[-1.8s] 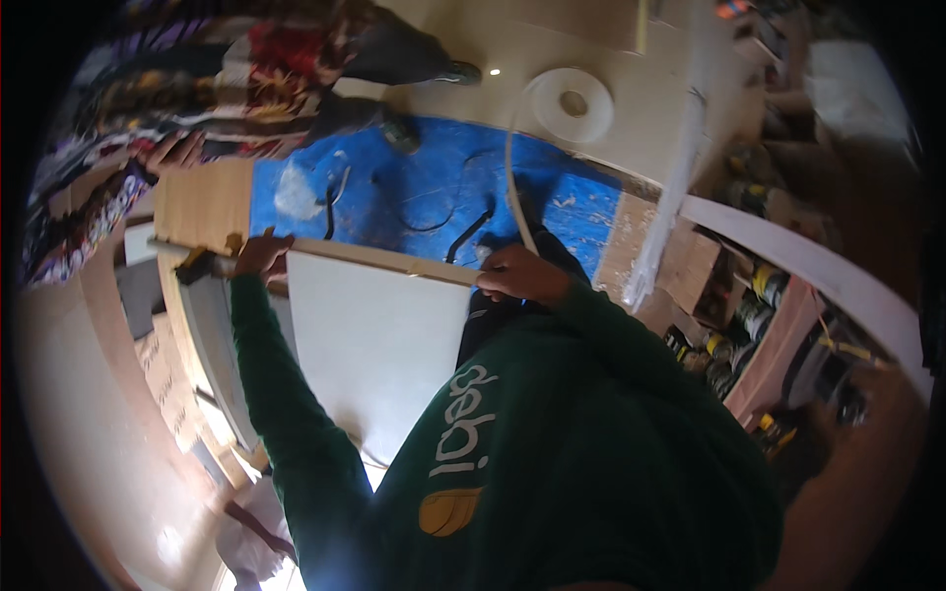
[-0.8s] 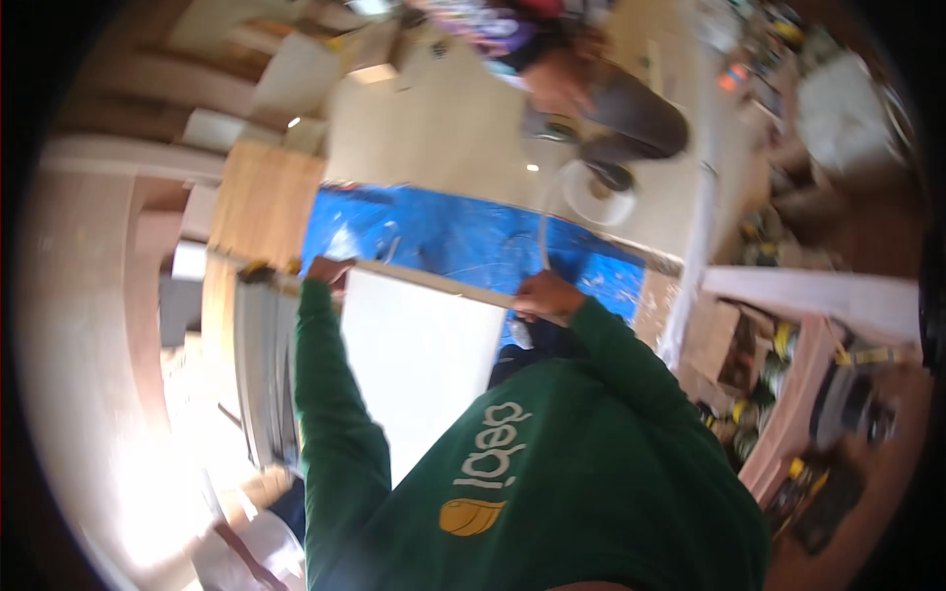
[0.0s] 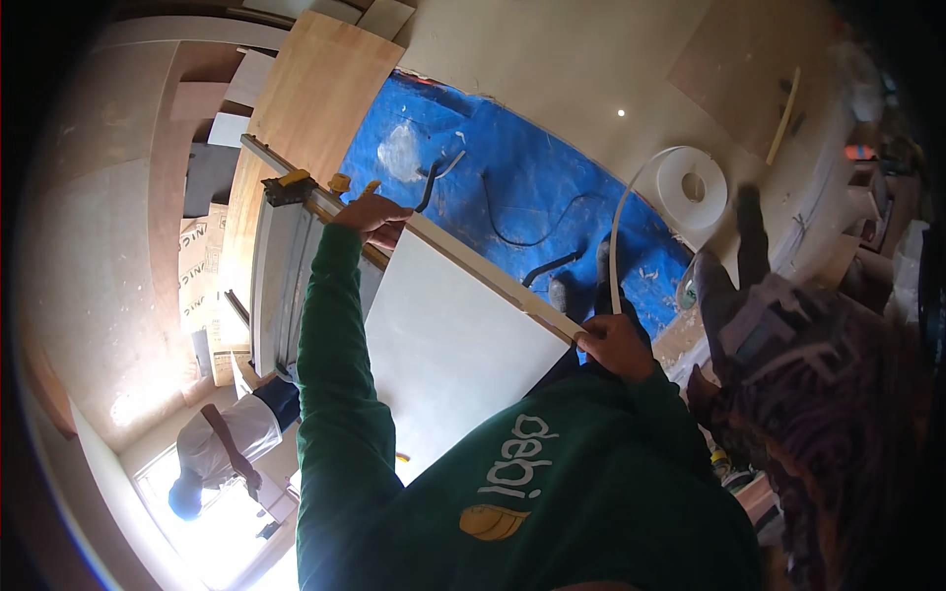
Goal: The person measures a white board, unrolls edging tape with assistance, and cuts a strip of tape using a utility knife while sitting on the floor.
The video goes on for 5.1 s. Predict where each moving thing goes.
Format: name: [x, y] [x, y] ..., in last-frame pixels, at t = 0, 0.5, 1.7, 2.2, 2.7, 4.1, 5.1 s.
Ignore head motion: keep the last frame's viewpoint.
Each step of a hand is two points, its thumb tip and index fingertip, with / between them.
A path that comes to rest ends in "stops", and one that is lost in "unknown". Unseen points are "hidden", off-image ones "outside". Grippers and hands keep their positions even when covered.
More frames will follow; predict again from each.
white edging tape strip: [492, 276] [491, 280] [495, 269] [453, 299] [560, 417] [595, 450] hidden
left hand: [410, 211]/[398, 207] [401, 214]/[399, 218] [405, 200]/[403, 207] [318, 308]/[318, 287] [555, 431]/[533, 415] [598, 454]/[604, 447] [648, 436]/[642, 428]
right hand: [581, 337]/[581, 343] [578, 337]/[580, 345] [578, 331]/[578, 341] [585, 320]/[583, 322] [582, 415]/[584, 404] [599, 458]/[611, 443] [547, 568]/[516, 570]

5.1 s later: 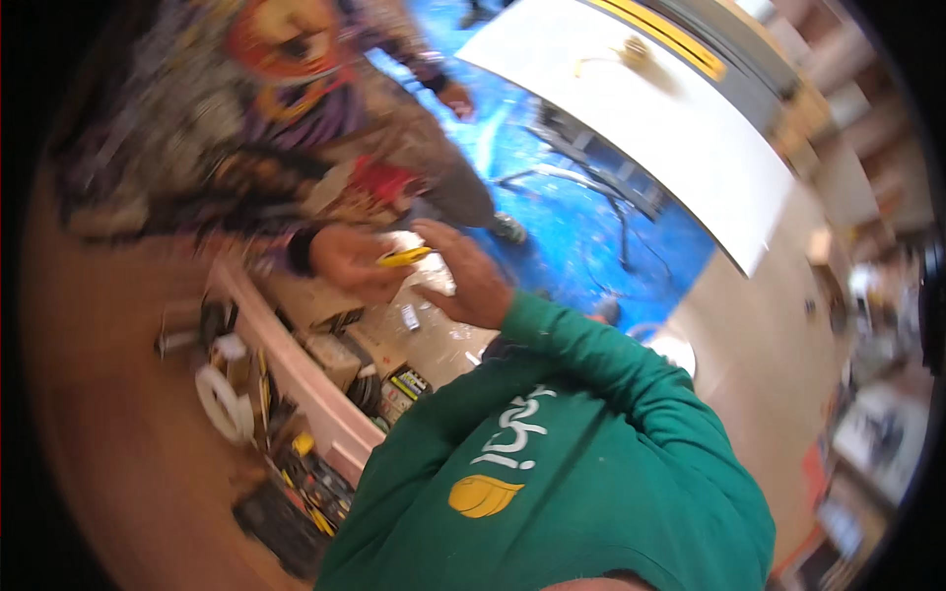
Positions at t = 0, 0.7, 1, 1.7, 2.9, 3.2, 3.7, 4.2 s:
white edging tape strip: hidden [635, 402] [707, 334] [846, 283] [713, 399] [703, 393] [689, 390] [687, 390]
yellow utility knife: [404, 257] [711, 332] [701, 493] [654, 538] [703, 427] [717, 433] [712, 409] [711, 406]
left hand: [607, 362]/[601, 354] [624, 393]/[618, 384] [697, 320]/[693, 320] [835, 288]/[837, 285] [712, 401]/[708, 399] stops
right hand: [422, 284]/[421, 233] [705, 351]/[702, 329] [702, 484]/[697, 484] [658, 537]/[655, 533] [700, 429]/[698, 430] [713, 434]/[712, 435] [705, 411]/[706, 412] [705, 407]/[705, 409]

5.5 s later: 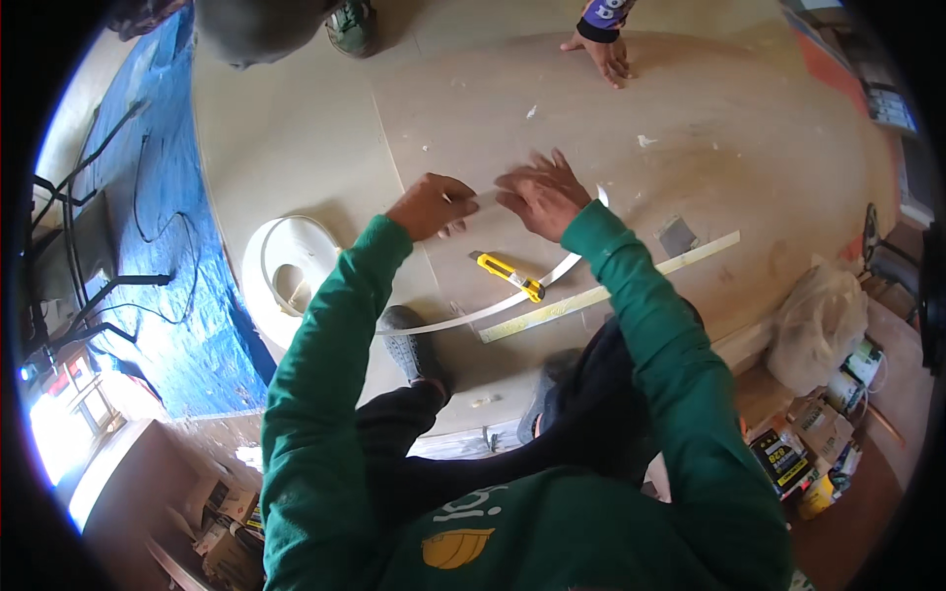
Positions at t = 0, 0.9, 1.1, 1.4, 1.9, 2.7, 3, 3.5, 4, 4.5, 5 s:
white edging tape strip: [476, 201] [466, 207] [469, 207] [375, 181] [469, 171] [435, 209] [436, 190] [432, 182] [379, 236] [368, 190] [186, 213]
left hand: [473, 211]/[470, 204] [464, 212]/[460, 224] [472, 198]/[472, 207] [342, 113]/[356, 109] [439, 138]/[448, 125] [402, 177]/[395, 158] [417, 185]/[408, 157] [428, 186]/[418, 156] [278, 190]/[268, 162] [216, 140]/[215, 122] [161, 193]/[155, 182]
right hand: [505, 200]/[504, 186] [493, 212]/[502, 208] [482, 231]/[489, 224] [613, 171]/[582, 167] [480, 171]/[481, 169] [458, 187]/[450, 175] [450, 196]/[447, 178] [456, 202]/[454, 180] [421, 292]/[411, 265] [463, 232]/[466, 237] [510, 124]/[504, 104]

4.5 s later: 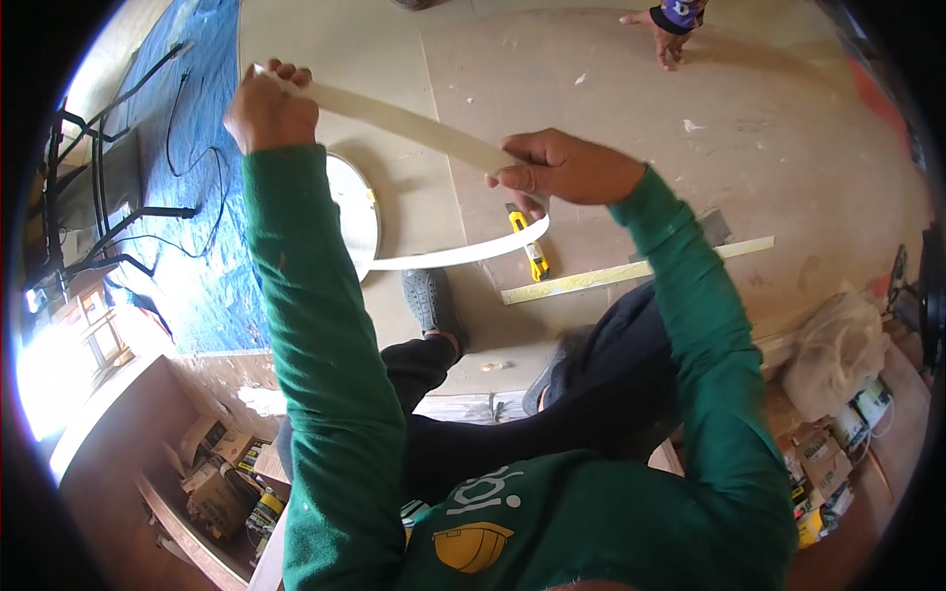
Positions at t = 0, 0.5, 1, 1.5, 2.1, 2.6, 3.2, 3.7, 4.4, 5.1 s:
white edging tape strip: [406, 126] [218, 123] [459, 192] [416, 218] [458, 201] [438, 233] [417, 254] [436, 263] [442, 262] [449, 270]
yellow utility knife: [529, 242] [529, 242] [529, 242] [529, 242] [529, 242] [529, 242] [551, 198] [517, 174] [510, 173] [529, 192]
left hand: [257, 69]/[258, 53] [195, 113]/[191, 101] [353, 204]/[358, 204] [473, 165]/[454, 142] [495, 169]/[500, 181] [521, 186]/[519, 181] [490, 199]/[494, 179] stops
right hand: [499, 176]/[501, 184] [558, 70]/[553, 50] [550, 178]/[545, 172] [529, 203]/[522, 203] [518, 166]/[503, 160] [532, 180]/[522, 168] [544, 206]/[552, 196] [523, 179]/[534, 179] [520, 179]/[526, 176] [542, 198]/[545, 196]

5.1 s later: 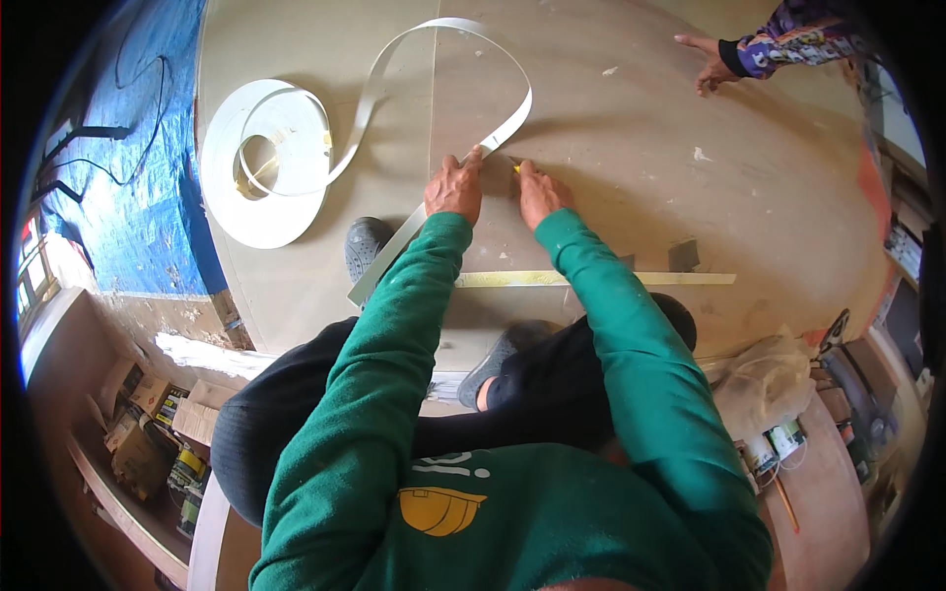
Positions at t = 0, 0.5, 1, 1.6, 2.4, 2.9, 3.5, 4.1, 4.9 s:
white edging tape strip: [406, 233] [331, 205] [466, 146] [676, 506] [287, 205] hidden hidden hidden hidden
yellow utility knife: [517, 170] [556, 244] stops
left hand: [475, 171]/[479, 151] [461, 174]/[462, 159] [453, 160]/[444, 166] [572, 433]/[562, 421] [352, 210]/[378, 197] [149, 550]/[162, 530] [256, 513]/[259, 504] [72, 432]/[73, 423] unknown
right hand: [526, 177]/[528, 175] [512, 154]/[512, 140] [464, 141]/[472, 152] [554, 391]/[534, 394] [440, 313]/[429, 284] outside unknown

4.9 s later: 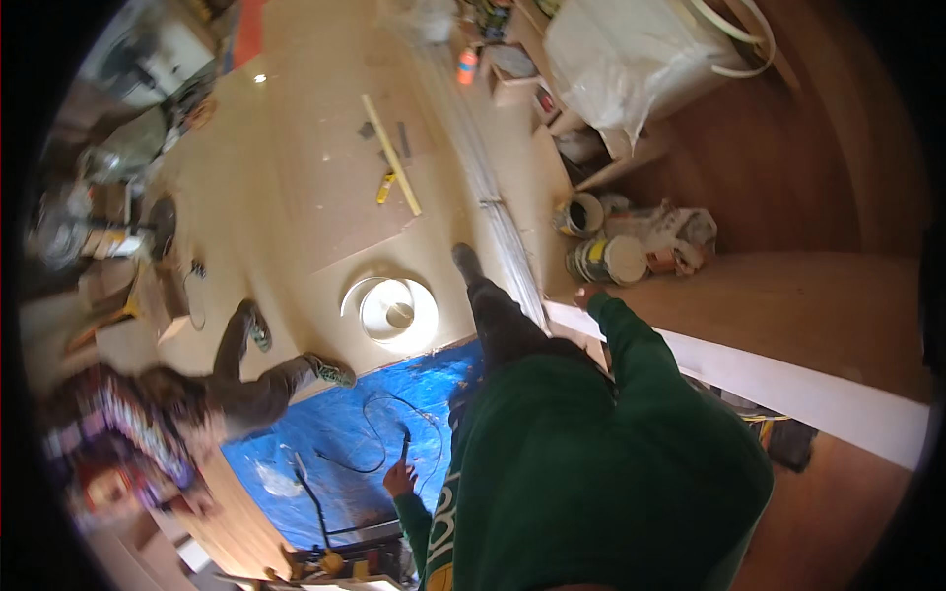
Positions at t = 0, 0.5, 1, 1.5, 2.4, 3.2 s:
amber glue bottle: hidden hidden hidden hidden [368, 294] [362, 501]
left hand: [397, 463]/[402, 465] [378, 330]/[378, 333] [392, 303]/[393, 311] [418, 243]/[420, 253] [371, 288]/[377, 287] [393, 566]/[390, 571]
right hand: [568, 296]/[574, 297] [544, 235]/[547, 235] [495, 128]/[499, 125] [480, 23]/[482, 13] [374, 251]/[375, 256] [355, 506]/[362, 503]

